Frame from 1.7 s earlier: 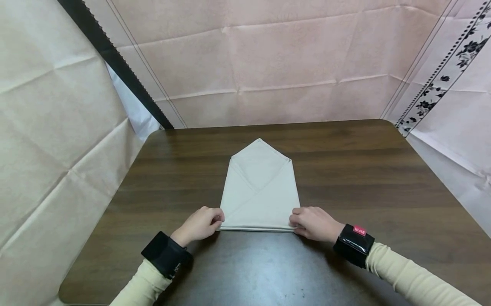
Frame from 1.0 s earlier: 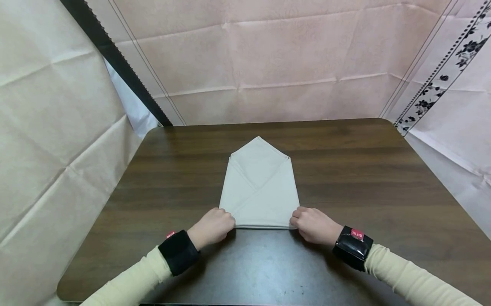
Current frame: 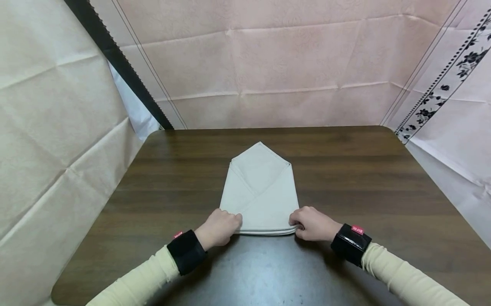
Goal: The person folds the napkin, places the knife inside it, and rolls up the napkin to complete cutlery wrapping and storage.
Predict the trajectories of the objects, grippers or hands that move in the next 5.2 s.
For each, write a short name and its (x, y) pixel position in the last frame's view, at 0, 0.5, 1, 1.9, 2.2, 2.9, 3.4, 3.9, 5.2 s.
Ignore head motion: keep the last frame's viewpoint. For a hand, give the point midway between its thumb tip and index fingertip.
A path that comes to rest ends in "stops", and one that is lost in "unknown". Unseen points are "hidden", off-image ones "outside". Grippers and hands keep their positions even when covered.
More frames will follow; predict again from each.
left hand: (230, 228) (230, 226) (233, 223) (232, 219) (233, 219) (234, 208) (235, 206) (234, 201) (233, 213)
right hand: (293, 229) (293, 228) (294, 223) (290, 223) (290, 218) (289, 208) (291, 206) (289, 204) (289, 214)

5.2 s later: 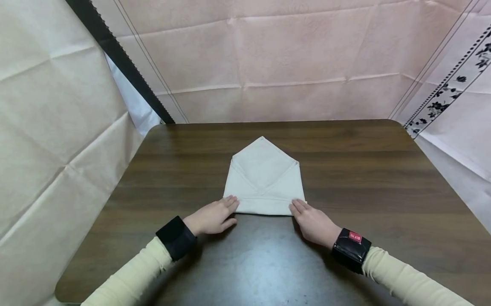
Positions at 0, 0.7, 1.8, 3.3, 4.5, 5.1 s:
white cloth napkin: (264, 181) (264, 181) (263, 187) (263, 189) (263, 188) (264, 198)
left hand: (236, 211) (229, 211) (230, 214) (228, 203) (232, 208) (228, 222)
right hand: (294, 213) (294, 211) (297, 215) (300, 202) (297, 211) (303, 224)

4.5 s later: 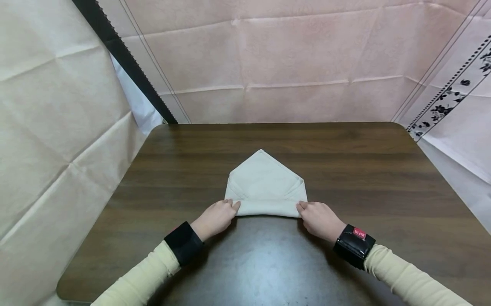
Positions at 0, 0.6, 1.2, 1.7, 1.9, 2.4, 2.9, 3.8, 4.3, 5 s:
white cloth napkin: (265, 189) (266, 199) (265, 200) (264, 198) (265, 197) (265, 196) (264, 195) (263, 196) (265, 205) (265, 200)
left hand: (234, 209) (230, 223) (228, 220) (229, 209) (230, 206) (228, 202) (234, 207) (232, 210) (229, 217) (226, 211)
right hand: (298, 213) (305, 225) (304, 221) (303, 207) (302, 205) (302, 202) (300, 207) (299, 210) (304, 221) (302, 209)

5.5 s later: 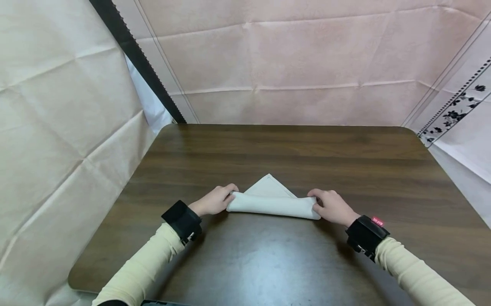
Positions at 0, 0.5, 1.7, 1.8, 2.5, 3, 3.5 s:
white cloth napkin: (272, 201) (272, 198) (272, 204) (272, 206) (273, 214) (273, 208) hidden
left hand: (236, 196) (236, 193) (241, 211) (241, 213) (242, 215) (241, 202) unknown
right hand: (310, 201) (309, 198) (305, 212) (306, 214) (304, 215) (302, 199) unknown

